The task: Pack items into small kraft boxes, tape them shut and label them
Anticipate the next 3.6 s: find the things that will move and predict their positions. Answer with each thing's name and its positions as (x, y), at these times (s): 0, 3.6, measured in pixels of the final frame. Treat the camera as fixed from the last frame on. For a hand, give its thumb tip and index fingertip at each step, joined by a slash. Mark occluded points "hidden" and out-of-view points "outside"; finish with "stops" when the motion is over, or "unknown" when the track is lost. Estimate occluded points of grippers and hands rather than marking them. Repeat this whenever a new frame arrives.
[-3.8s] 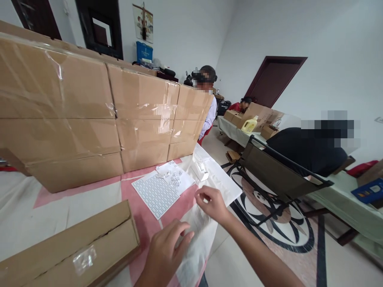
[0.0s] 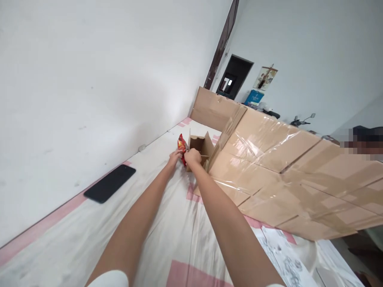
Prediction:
left hand: (185, 149)/(182, 148) outside
right hand: (185, 150)/(185, 155) outside

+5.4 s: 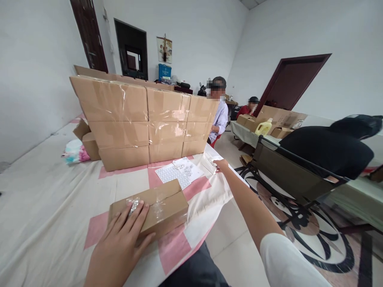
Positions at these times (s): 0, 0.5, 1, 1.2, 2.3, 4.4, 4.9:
small kraft box with tape patches: (150, 210) (150, 210) (151, 209) (151, 209) (150, 200) (157, 198) (160, 205)
clear tape strip: hidden hidden hidden hidden (215, 173) (212, 171) (177, 174)
left hand: (149, 230)/(147, 206) (150, 230)/(147, 206) (153, 230)/(149, 204) (154, 229)/(150, 202) (147, 225)/(157, 206) (150, 214)/(152, 197) (158, 215)/(164, 202)

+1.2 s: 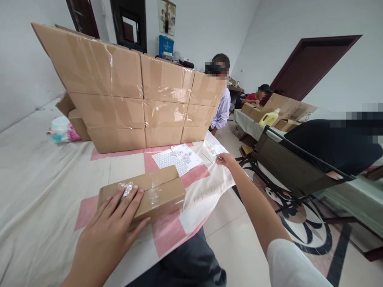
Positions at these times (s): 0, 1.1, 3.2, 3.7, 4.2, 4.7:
small kraft box with tape patches: (144, 198) (143, 188) (151, 185) (154, 193) (159, 198) (156, 197)
clear tape strip: hidden (215, 162) (212, 160) (174, 161) (167, 165) (165, 161)
left hand: (147, 218)/(142, 190) (139, 213)/(151, 194) (143, 201)/(146, 183) (151, 203)/(158, 190) (165, 201)/(164, 192) (166, 194)/(162, 193)

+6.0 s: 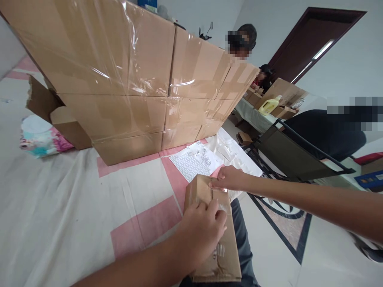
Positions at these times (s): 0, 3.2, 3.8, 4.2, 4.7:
small kraft box with tape patches: (212, 227) hidden hidden (149, 215) (148, 222)
right hand: (208, 186)/(224, 190) (212, 162)/(209, 162) (217, 158)/(212, 159) stops

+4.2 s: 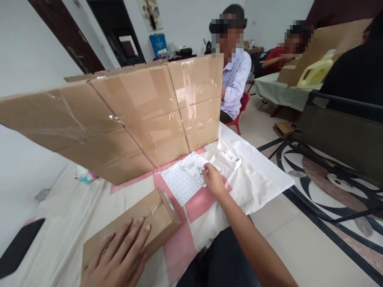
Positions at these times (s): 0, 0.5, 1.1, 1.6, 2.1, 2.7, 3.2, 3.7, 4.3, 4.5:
small kraft box with tape patches: (132, 233) (131, 239) (143, 221) (152, 207) (152, 207) (152, 207) (152, 207) (152, 207) (152, 207) (132, 232)
small sticker label: hidden hidden hidden hidden hidden (203, 171) (208, 169) (208, 167) (201, 180) (184, 196)
right hand: (205, 171)/(202, 169) (202, 171)/(203, 171) (206, 175)/(203, 177) (207, 174)/(205, 176) (206, 172)/(205, 175) (206, 173)/(204, 173) (209, 169)/(208, 170) (209, 166)/(210, 169) (201, 178)/(203, 181) (184, 201)/(189, 199)

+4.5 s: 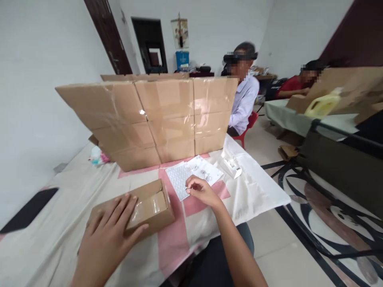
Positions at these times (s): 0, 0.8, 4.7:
small kraft box with tape patches: (133, 214) (128, 220) hidden
pink floral tissue pack: (99, 157) (99, 157) (55, 166)
small sticker label: (186, 188) (165, 213) hidden
left hand: (143, 226)/(136, 201) (132, 240)/(132, 207) (67, 168)/(55, 163)
right hand: (186, 192)/(190, 193) (165, 218)/(170, 215) (80, 166)/(75, 149)

